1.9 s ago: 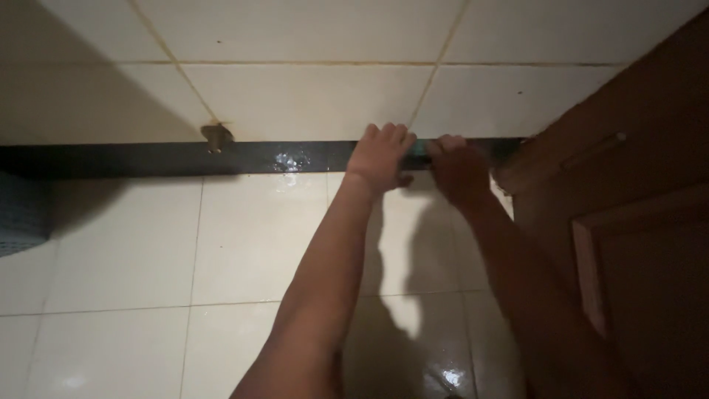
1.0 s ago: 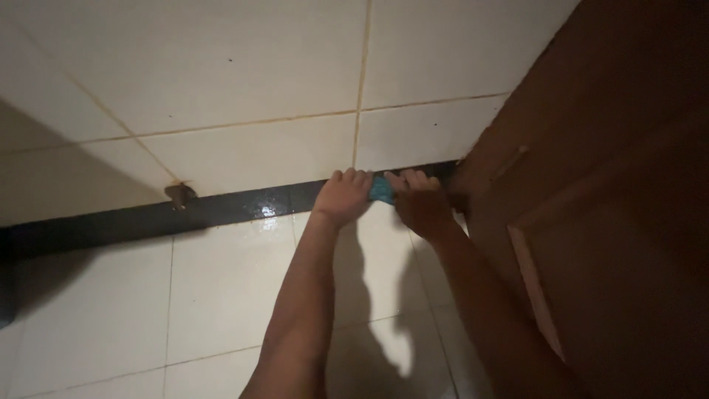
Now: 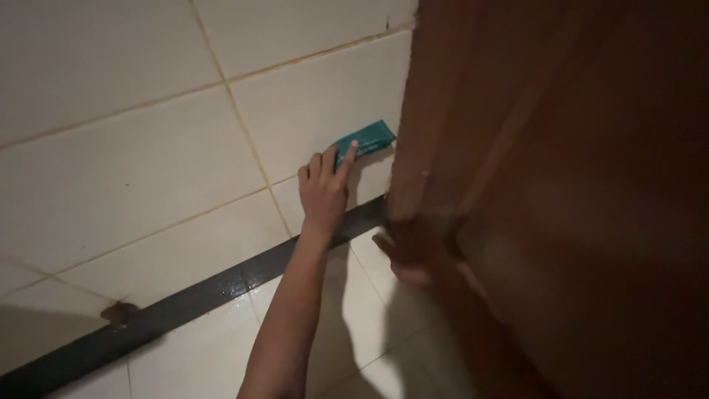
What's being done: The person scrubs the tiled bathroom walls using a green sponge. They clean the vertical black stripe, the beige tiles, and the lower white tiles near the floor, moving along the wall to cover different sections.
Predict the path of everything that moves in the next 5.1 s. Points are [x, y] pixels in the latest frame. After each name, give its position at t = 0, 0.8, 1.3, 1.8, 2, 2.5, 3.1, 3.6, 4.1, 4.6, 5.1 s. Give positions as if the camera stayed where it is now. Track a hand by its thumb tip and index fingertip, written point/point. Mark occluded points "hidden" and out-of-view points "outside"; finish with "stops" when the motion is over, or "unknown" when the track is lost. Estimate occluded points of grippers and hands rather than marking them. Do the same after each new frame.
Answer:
green sponge: [354, 146] [362, 202] [366, 172] [372, 191] [359, 215] [313, 255] [297, 152] [297, 156] [302, 173] [311, 133] [289, 101]
left hand: [338, 171]/[351, 144] [356, 213]/[366, 194] [358, 192]/[368, 165] [361, 210]/[374, 185] [349, 236]/[361, 210] [302, 280]/[305, 251] [276, 177]/[282, 155] [206, 138]/[186, 105] [201, 136]/[188, 106] [206, 127]/[188, 94] [223, 93]/[204, 50]
right hand: [390, 247]/[386, 232] [402, 267]/[392, 245] [402, 254]/[395, 239] [404, 269]/[392, 257] [401, 266]/[392, 267] [325, 271]/[319, 239] [315, 170]/[296, 151] [320, 162]/[298, 146] [321, 177]/[307, 162] [328, 141]/[319, 114] [306, 117]/[285, 88]

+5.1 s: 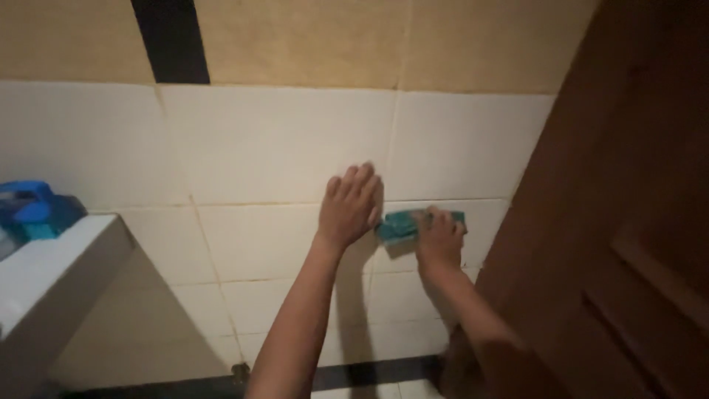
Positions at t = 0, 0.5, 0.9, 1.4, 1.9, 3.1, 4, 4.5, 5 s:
green sponge: [417, 225] [417, 210] [436, 108] [448, 166] [453, 165] [452, 229] [421, 209] [415, 283] [485, 206]
left hand: [373, 208]/[374, 178] [374, 160]/[377, 124] [369, 167]/[373, 135] [371, 170]/[376, 138] [364, 164]/[366, 130] [416, 178]/[424, 146] [356, 209]/[356, 180] [381, 227]/[392, 201] [380, 225]/[391, 199]
right hand: [428, 241]/[417, 214] [434, 225]/[416, 197] [452, 139]/[449, 99] [459, 177]/[439, 158] [470, 182]/[464, 152] [463, 242]/[452, 217] [427, 227]/[414, 198] [421, 287]/[402, 275] [493, 231]/[490, 198]

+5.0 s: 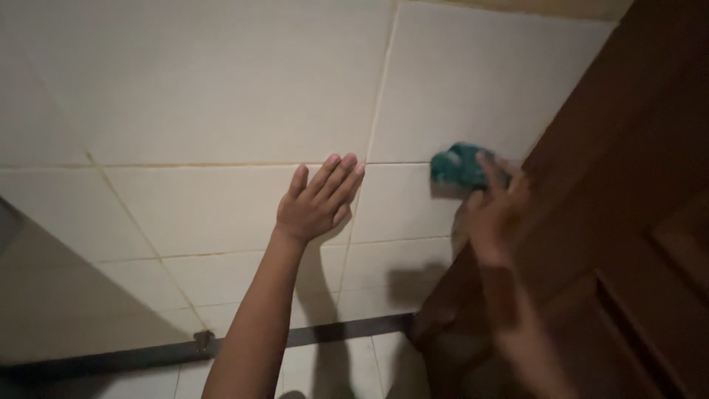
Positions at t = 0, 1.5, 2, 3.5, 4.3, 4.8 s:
green sponge: [471, 167] [420, 217] [407, 259] [378, 281] [396, 200] [429, 135]
left hand: [346, 193]/[359, 163] [341, 198]/[352, 166] [344, 182]/[354, 151] [347, 217]/[357, 188] [342, 209]/[342, 171] [336, 145]/[339, 107]
right hand: [477, 196]/[477, 159] [420, 230]/[405, 212] [414, 267]/[403, 251] [381, 276]/[387, 273] [409, 210]/[393, 186] [446, 158]/[447, 114]

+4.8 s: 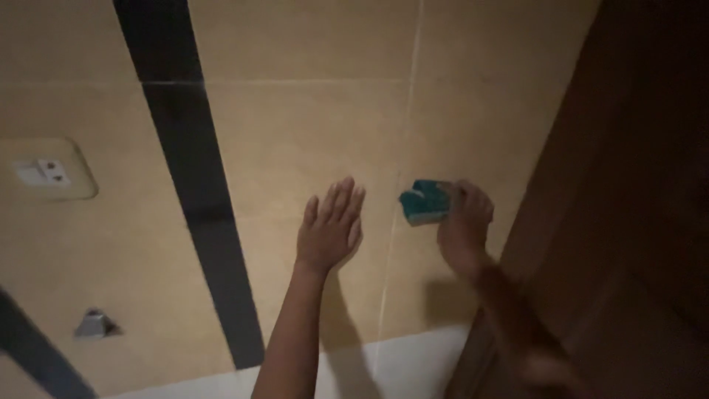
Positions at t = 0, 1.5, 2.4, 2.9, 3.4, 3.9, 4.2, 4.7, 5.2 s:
green sponge: [434, 203] [427, 190] [432, 175] [451, 129] [426, 197] [478, 106] [470, 120] [450, 208] [460, 156]
left hand: [356, 217]/[358, 186] [376, 173]/[378, 139] [371, 170]/[377, 139] [370, 169]/[375, 138] [370, 168]/[370, 138] [383, 172]/[385, 140] [382, 170]/[384, 139] stops
right hand: [451, 221]/[448, 185] [440, 202]/[438, 170] [439, 177]/[429, 157] [476, 142]/[469, 115] [449, 210]/[437, 180] [493, 121]/[489, 90] [487, 137]/[479, 100] [459, 221]/[446, 190] [476, 180]/[476, 143]

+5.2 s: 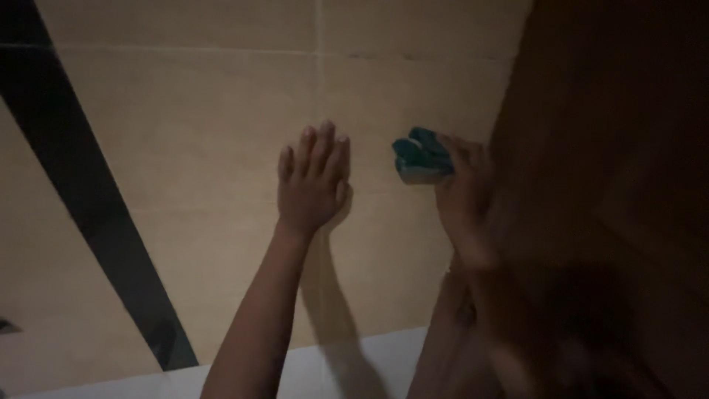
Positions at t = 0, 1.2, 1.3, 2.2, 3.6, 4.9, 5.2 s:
green sponge: [428, 156] [401, 164] [401, 172] [408, 232] [362, 216] [395, 231] [361, 230]
left hand: [342, 171]/[340, 133] [375, 183]/[383, 157] [378, 188]/[384, 164] [384, 241]/[391, 226] [342, 225]/[348, 208] [374, 242]/[379, 228] [339, 244]/[345, 223]
right hand: [445, 181]/[444, 141] [426, 180]/[411, 149] [427, 184]/[412, 158] [434, 237]/[422, 221] [391, 229]/[374, 209] [413, 230]/[406, 225] [391, 240]/[373, 221]

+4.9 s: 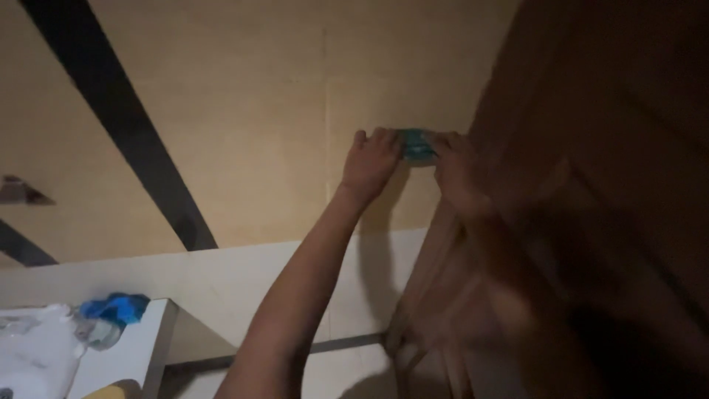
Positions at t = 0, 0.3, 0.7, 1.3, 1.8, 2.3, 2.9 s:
green sponge: [415, 145] [380, 141] [378, 181] [450, 122] [442, 160] [424, 197] [372, 132]
left hand: [391, 157]/[398, 141] [354, 155]/[363, 132] [358, 193]/[361, 177] [420, 136]/[429, 114] [418, 172]/[427, 150] [406, 203]/[411, 193] [353, 148]/[357, 124]
right hand: [436, 145]/[427, 139] [411, 154]/[393, 132] [408, 189]/[394, 175] [478, 140]/[462, 112] [460, 161]/[456, 152] [443, 191]/[439, 189] [401, 143]/[383, 121]

